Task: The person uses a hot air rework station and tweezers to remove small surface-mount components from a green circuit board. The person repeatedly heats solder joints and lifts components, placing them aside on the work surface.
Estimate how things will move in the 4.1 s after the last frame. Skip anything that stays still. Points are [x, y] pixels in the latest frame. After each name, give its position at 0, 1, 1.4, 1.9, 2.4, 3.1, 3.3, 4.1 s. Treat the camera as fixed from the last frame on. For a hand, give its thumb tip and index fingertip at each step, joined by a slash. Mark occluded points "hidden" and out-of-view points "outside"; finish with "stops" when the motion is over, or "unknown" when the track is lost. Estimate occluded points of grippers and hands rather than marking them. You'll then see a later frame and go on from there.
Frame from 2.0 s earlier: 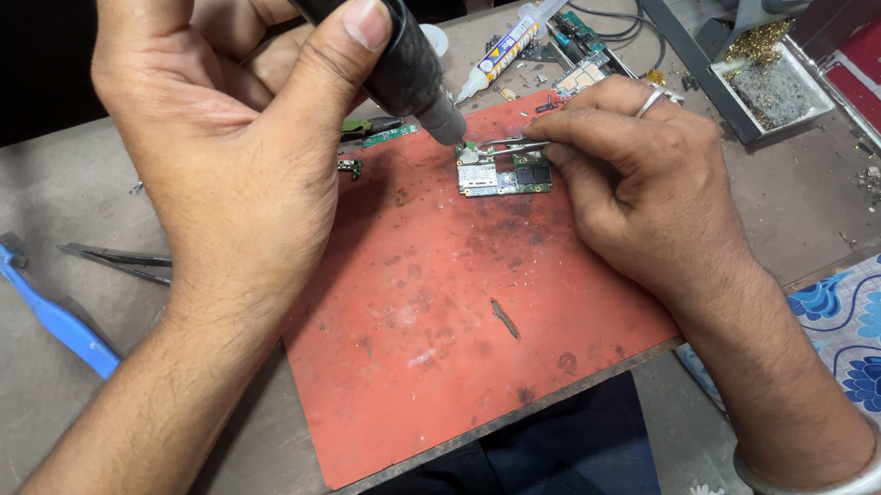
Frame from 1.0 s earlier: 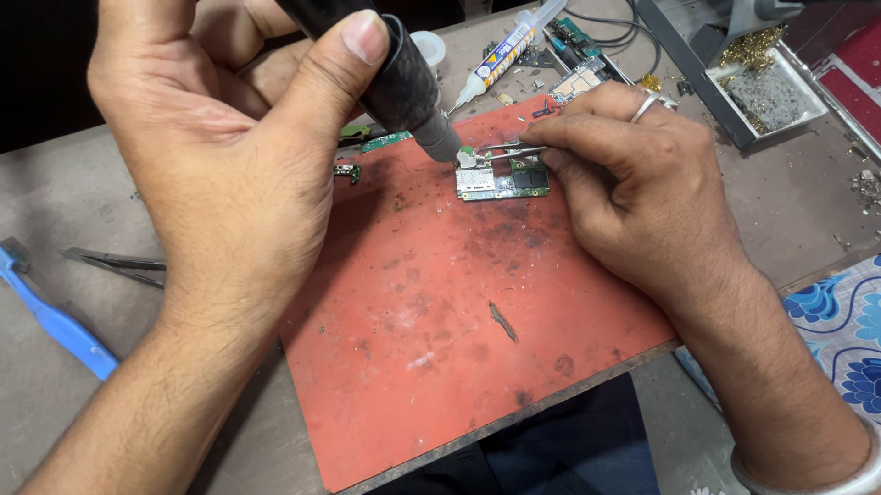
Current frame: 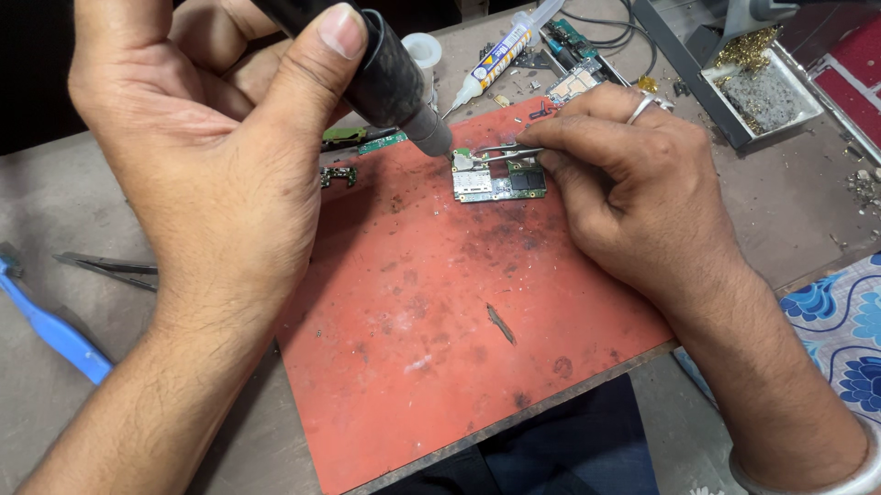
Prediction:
black hot air gun handpiece: [383, 78] [392, 91] [391, 88] [388, 80] [382, 79] [391, 78] [401, 82] [401, 79]
left hand: [338, 17]/outside [350, 44]/[272, 15] [343, 44]/[266, 23] [336, 40]/[256, 6] [340, 22]/outside [345, 31]/outside [358, 30]/outside [351, 45]/outside

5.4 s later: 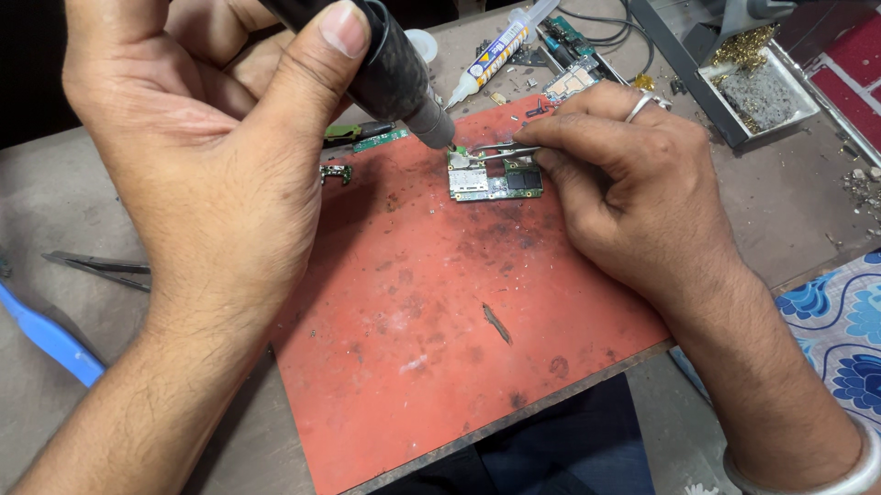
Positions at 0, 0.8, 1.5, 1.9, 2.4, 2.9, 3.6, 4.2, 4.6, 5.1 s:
curved silver tweezers: [524, 148] [529, 143] [534, 146] [532, 146] [528, 144] [546, 128] [553, 131] [550, 138] stops
left hand: [346, 10]/outside [351, 21]/outside [350, 18]/outside [350, 18]/outside [354, 25]/outside [354, 26]/outside [351, 23]/outside [353, 29]/outside [350, 14]/outside [344, 25]/outside
right hand: [546, 150]/[528, 134] [550, 152]/[532, 125] [559, 150]/[537, 129] [581, 150]/[530, 127] [598, 147]/[530, 126] [570, 132]/[535, 112] [613, 142]/[549, 112] [557, 148]/[546, 129] [557, 138]/[550, 127] [561, 144]/[544, 120]

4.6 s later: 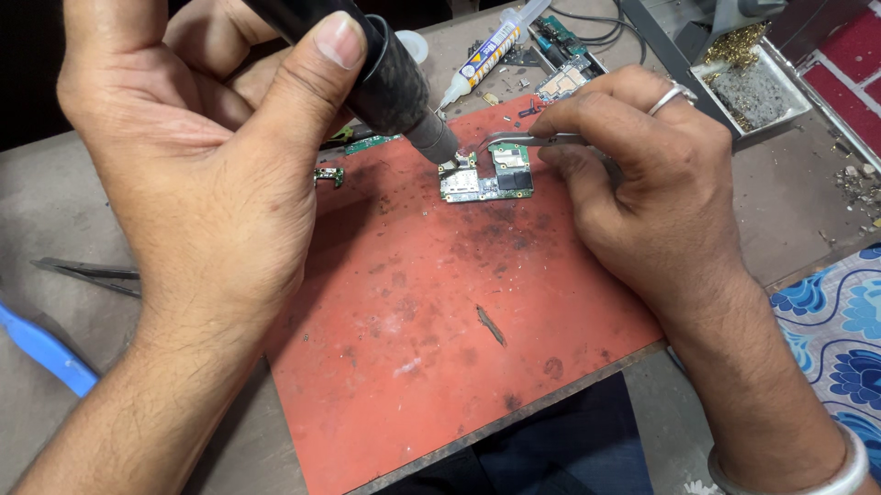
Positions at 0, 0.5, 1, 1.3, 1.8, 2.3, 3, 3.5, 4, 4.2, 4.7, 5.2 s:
curved silver tweezers: [541, 139] [541, 137] [519, 143] [524, 140] [533, 125] [525, 149] [539, 132] [538, 139] [547, 137] [527, 145] stops
left hand: [344, 15]/outside [338, 26]/outside [339, 23]/outside [336, 22]/outside [333, 21]/outside [332, 20]/outside [333, 22]/outside [338, 21]/outside [333, 8]/outside [322, 23]/outside [331, 17]/outside [334, 17]/outside
right hand: [554, 139]/[547, 128] [559, 145]/[541, 120] [603, 157]/[533, 138] [583, 148]/[537, 133] [569, 134]/[552, 123] [605, 154]/[545, 140] [571, 127]/[554, 127] [583, 134]/[561, 128] [550, 141]/[566, 136] [555, 148]/[550, 138] [566, 140]/[544, 135] [562, 144]/[546, 142]

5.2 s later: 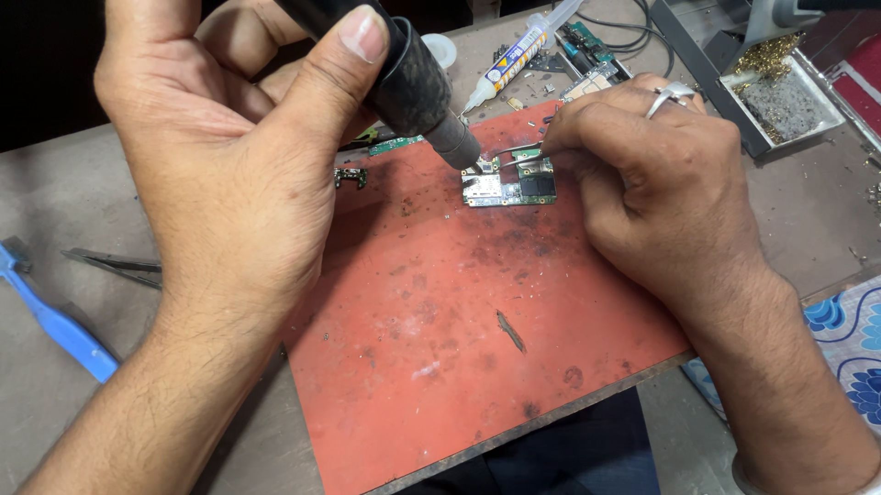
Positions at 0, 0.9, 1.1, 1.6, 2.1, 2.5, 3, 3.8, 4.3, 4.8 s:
left hand: [362, 16]/outside [359, 26]/outside [361, 22]/outside [360, 20]/outside [360, 20]/outside [361, 27]/outside [357, 31]/outside [378, 35]/outside [374, 41]/outside [381, 15]/outside

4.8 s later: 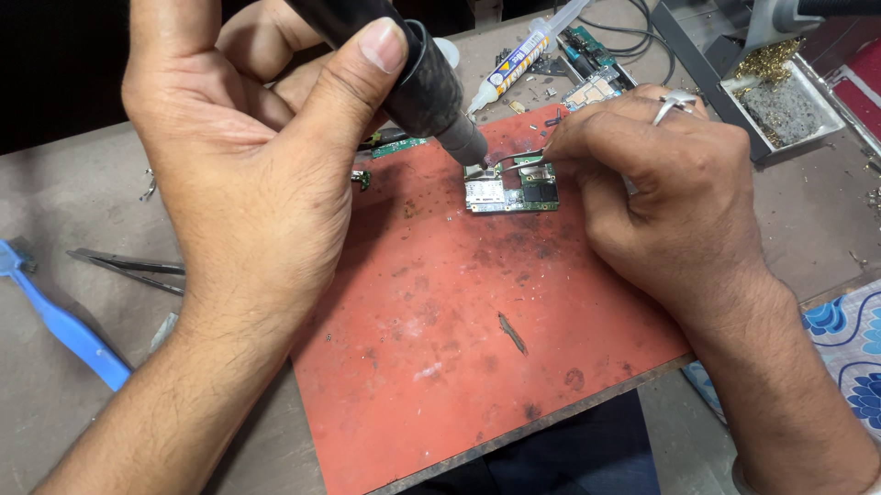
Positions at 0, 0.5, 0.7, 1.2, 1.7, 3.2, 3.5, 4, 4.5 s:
left hand: [389, 16]/outside [391, 30]/outside [386, 33]/outside [396, 28]/outside [394, 38]/outside [394, 26]/outside [376, 37]/outside [380, 21]/outside [371, 33]/outside

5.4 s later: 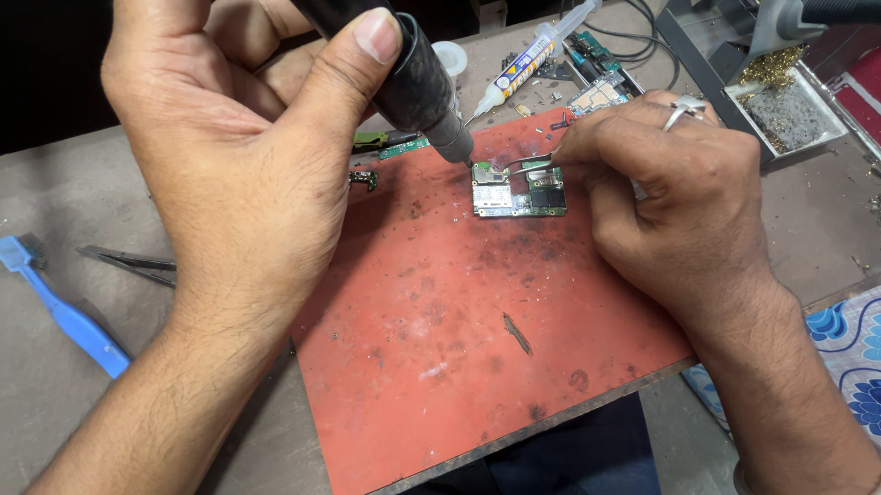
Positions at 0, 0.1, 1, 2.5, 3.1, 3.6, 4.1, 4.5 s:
black hot air gun handpiece: [410, 83] [410, 83] [389, 72] [429, 89] stops
curved silver tweezers: [549, 162] [549, 162] [570, 140] [573, 133] [568, 140] [569, 141] [552, 160] [555, 156]
small metal shield cover: [485, 175] [485, 175] [500, 154] [518, 137] stops
left hand: [375, 19]/outside [375, 19]/outside outside [382, 29]/outside [386, 45]/outside [385, 44]/outside [394, 37]/outside [395, 33]/outside
right hand: [602, 155]/[570, 154] [602, 153]/[571, 152] [622, 131]/[599, 146] [611, 136]/[593, 137] [601, 134]/[590, 146] [607, 141]/[591, 141] [589, 152]/[570, 158] [590, 148]/[576, 152]

